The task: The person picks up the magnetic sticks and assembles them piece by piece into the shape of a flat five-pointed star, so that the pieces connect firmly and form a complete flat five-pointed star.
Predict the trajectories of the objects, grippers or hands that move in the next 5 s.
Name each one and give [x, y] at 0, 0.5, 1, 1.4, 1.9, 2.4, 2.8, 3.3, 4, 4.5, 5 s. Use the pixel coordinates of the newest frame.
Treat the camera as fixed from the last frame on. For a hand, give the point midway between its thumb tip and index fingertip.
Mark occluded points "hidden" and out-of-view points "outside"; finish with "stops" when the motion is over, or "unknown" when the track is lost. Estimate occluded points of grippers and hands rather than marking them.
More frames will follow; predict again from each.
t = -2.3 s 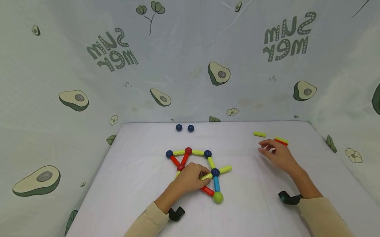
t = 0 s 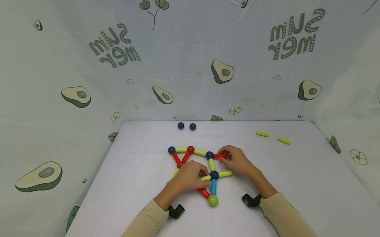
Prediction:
dark blue magnetic ball: [192, 126] [192, 126] [192, 126] [192, 126] [195, 128] [212, 139] [225, 150] [225, 156] [226, 158] [228, 162] [227, 163]
left hand: [215, 182] [220, 175] [222, 177] [221, 176] [221, 176] [221, 176] [221, 176] [222, 176] [226, 174] [226, 173] [223, 171]
right hand: [227, 158] [219, 153] [206, 131] [199, 127] [203, 128] [220, 139] [233, 151] [233, 158] [233, 160] [234, 164] [235, 164]

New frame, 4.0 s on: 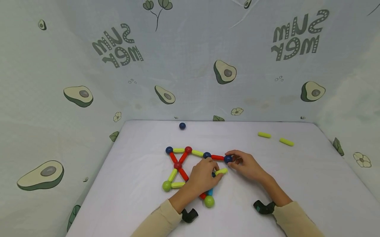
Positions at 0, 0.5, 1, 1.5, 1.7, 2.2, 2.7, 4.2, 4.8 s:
magnetic stick and ball star assembly: [192, 173] [193, 173] [193, 173] [192, 173] [190, 173] [192, 170] [196, 167] [189, 164] [188, 165]
red magnetic stick: [218, 158] [219, 160] [218, 161] [218, 162] [217, 166] [216, 176] [213, 183] [204, 181] [204, 181]
dark blue magnetic ball: [228, 159] [229, 163] [228, 164] [227, 168] [226, 172] [223, 187] [213, 196] [205, 194] [205, 194]
yellow-green magnetic stick: [287, 142] [287, 142] [287, 142] [287, 142] [287, 142] [287, 143] [272, 151] [214, 168] [213, 168]
left hand: [228, 175] [227, 174] [225, 172] [221, 175] [218, 178] [213, 184] [212, 181] [204, 176] [204, 177]
right hand: [235, 161] [235, 165] [237, 165] [270, 150] [286, 144] [295, 145] [279, 152] [223, 168] [268, 138]

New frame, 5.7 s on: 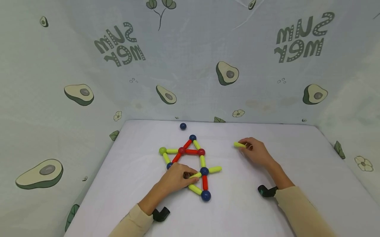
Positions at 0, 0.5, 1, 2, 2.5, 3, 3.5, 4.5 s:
yellow-green magnetic stick: [240, 145] [218, 152] [212, 153] stops
dark blue magnetic ball: [183, 126] [183, 126] [183, 126] [183, 126] [185, 128] [190, 130] [207, 134] [222, 154]
right hand: [248, 147] [224, 153] [217, 153] [196, 128] [191, 129] [196, 130] [213, 135] [230, 155]

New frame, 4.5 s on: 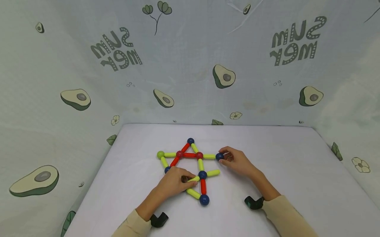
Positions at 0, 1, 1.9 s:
left hand: [204, 182] [219, 176] [220, 171]

